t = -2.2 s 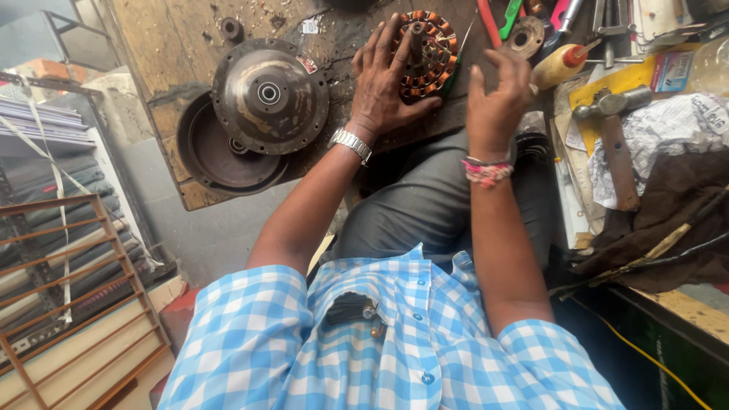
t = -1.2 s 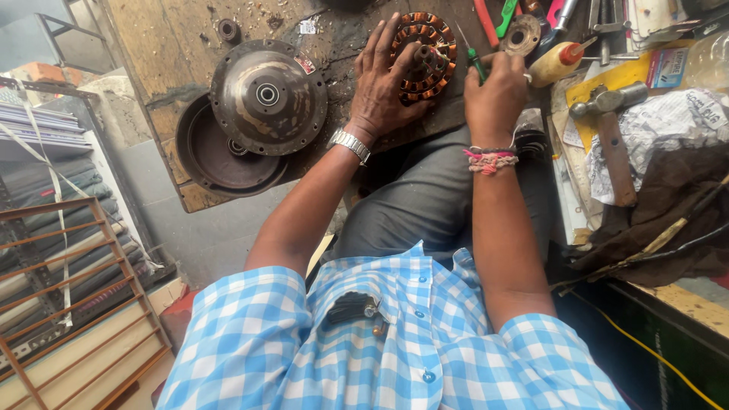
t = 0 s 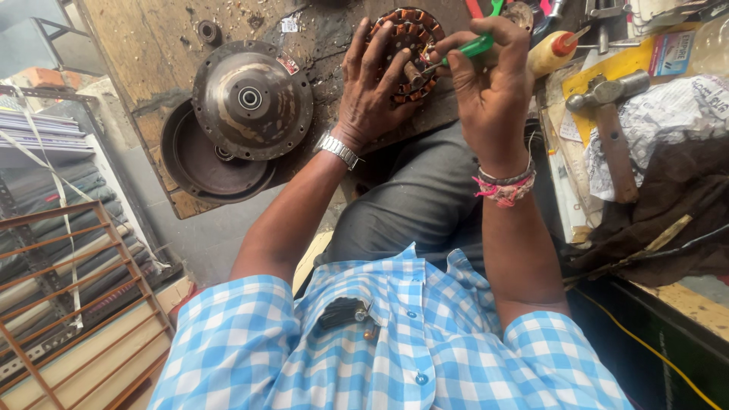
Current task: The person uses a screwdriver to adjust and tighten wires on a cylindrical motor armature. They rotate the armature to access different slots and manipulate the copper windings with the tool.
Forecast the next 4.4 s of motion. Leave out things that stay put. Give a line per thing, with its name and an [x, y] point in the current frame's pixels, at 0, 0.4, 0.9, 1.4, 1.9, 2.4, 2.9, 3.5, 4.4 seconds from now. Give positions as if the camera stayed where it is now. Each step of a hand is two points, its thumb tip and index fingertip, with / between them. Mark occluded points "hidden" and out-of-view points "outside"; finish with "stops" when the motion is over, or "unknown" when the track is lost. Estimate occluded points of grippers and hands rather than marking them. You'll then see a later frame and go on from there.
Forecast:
copper-wound motor armature with shaft: [409, 54] [409, 53] [409, 52] [406, 54] [410, 51] [409, 51] [407, 50] [407, 58] [391, 49]
small green-handled screwdriver: [458, 55] [458, 50] [434, 80] [439, 57] [461, 48] [463, 42] [469, 68] [474, 26] outside
left hand: [419, 102]/[408, 49] [420, 103]/[409, 49] [420, 102]/[405, 47] [417, 99]/[408, 50] [419, 100]/[410, 51] [418, 103]/[407, 47] [423, 93]/[389, 14] [416, 90]/[393, 16] [372, 70]/[391, 1]
right hand: [455, 51]/[478, 29] [454, 46]/[479, 22] [422, 81]/[439, 64] [426, 58]/[438, 26] [473, 36]/[492, 15] [474, 33]/[494, 8] [479, 75]/[491, 61] [473, 29]/[491, 12] outside

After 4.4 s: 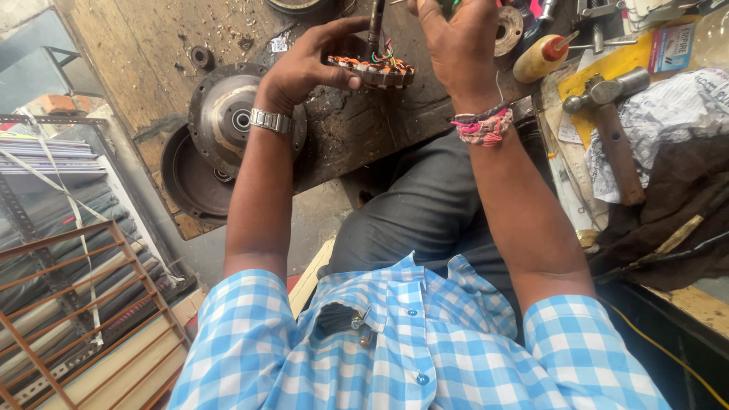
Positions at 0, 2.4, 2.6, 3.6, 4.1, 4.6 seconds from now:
copper-wound motor armature with shaft: [372, 67] [371, 59] [374, 60] [375, 64] [375, 68] [404, 93]
small green-handled screwdriver: [453, 3] hidden hidden hidden outside [483, 56]
left hand: [355, 89]/[370, 22] [355, 72]/[367, 13] [356, 74]/[366, 13] [360, 80]/[374, 13] [364, 88]/[366, 17] [417, 133]/[394, 44]
right hand: outside [395, 15]/[393, 13] unknown

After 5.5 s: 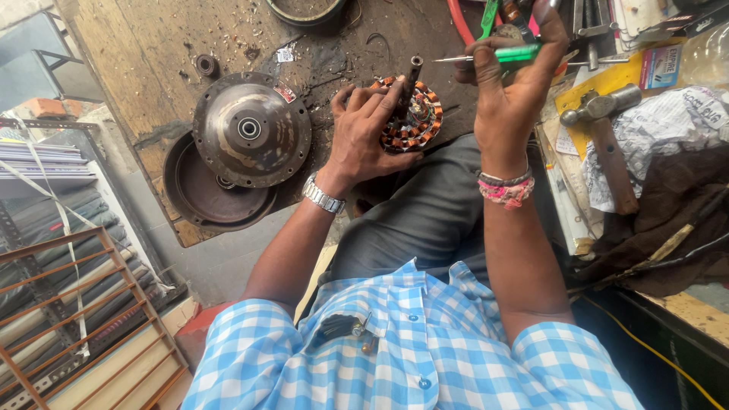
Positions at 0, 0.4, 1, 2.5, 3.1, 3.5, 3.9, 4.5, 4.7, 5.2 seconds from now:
copper-wound motor armature with shaft: [407, 113] [403, 115] [398, 123] [394, 122] [393, 122] [401, 89] [400, 62] stops
small green-handled screwdriver: [487, 56] [461, 70] [437, 83] hidden hidden hidden hidden hidden hidden hidden
left hand: [417, 157]/[399, 75] [407, 162]/[388, 90] [412, 161]/[387, 96] [408, 158]/[390, 92] [413, 159]/[388, 93] [414, 124]/[384, 61] [409, 94]/[384, 28] stops
right hand: [479, 51]/[531, 15] [461, 84]/[461, 73] [415, 124]/[404, 97] [409, 122]/[417, 114] [410, 115]/[412, 114] [406, 93]/[411, 85] [403, 68]/[410, 62] [399, 66]/[407, 63] stops

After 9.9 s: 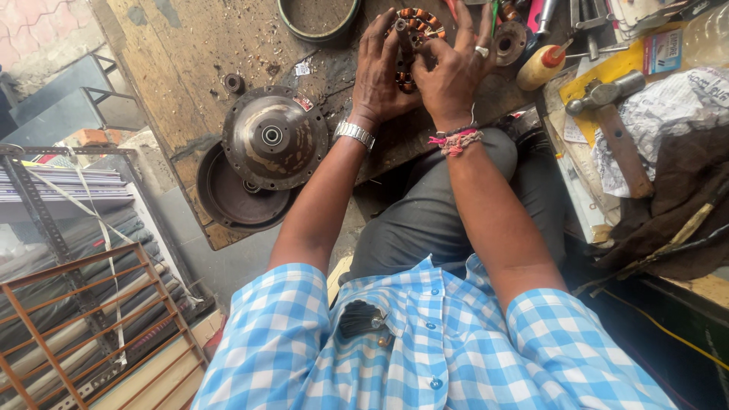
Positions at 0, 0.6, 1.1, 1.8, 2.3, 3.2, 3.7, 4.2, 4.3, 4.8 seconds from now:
copper-wound motor armature with shaft: [413, 49] [415, 49] [417, 50] [414, 52] [414, 46] [418, 47] [413, 42] [384, 20] stops
small green-handled screwdriver: hidden hidden hidden hidden hidden [436, 98] [403, 94] [371, 90] [368, 91] [381, 93]
left hand: [425, 83]/[399, 19] [427, 84]/[403, 20] [425, 81]/[404, 19] [427, 83]/[402, 22] [428, 80]/[402, 20] [431, 82]/[399, 15] [429, 77]/[388, 10] [389, 53]/outside [376, 45]/outside [382, 45]/outside
right hand: [418, 56]/[423, 56] [415, 55]/[419, 49] [420, 52]/[428, 48] [420, 56]/[424, 51] [417, 53]/[422, 47] [470, 45]/[485, 21] [413, 113]/[444, 84] [391, 118]/[400, 77] [379, 127]/[379, 89] [373, 123]/[382, 100]

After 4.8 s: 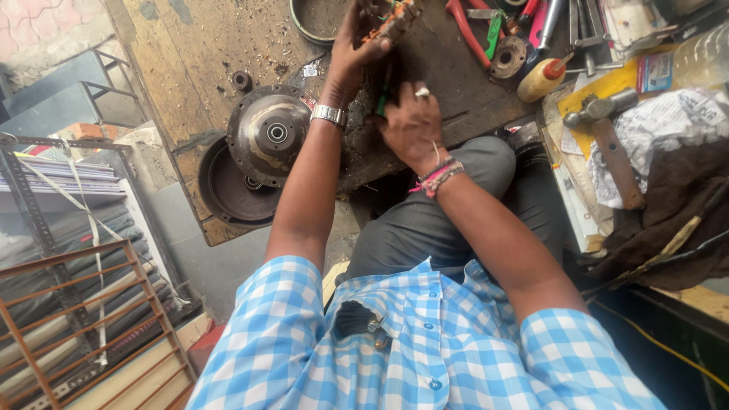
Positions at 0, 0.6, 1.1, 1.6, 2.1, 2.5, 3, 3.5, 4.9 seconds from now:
copper-wound motor armature with shaft: [391, 22] [405, 40] [419, 59] [425, 55] [426, 53] [424, 55] [424, 56] [424, 54] [426, 90]
small green-handled screwdriver: [384, 93] [446, 108] [488, 94] [496, 96] [488, 67] [468, 42] [453, 29] [442, 37] [479, 34]
left hand: [387, 47]/outside [414, 74]/[386, 0] [427, 100]/[419, 39] [432, 98]/[428, 49] [435, 95]/[428, 49] [435, 95]/[428, 46] [434, 96]/[425, 45] [434, 95]/[426, 45] [417, 120]/[427, 46]
right hand: [375, 122]/[385, 101] [443, 118]/[455, 107] [487, 100]/[495, 92] [502, 94]/[513, 86] [493, 63]/[509, 50] [463, 25]/[477, 16] [442, 34]/[452, 21] [449, 3]/[440, 6] [475, 34]/[490, 17]

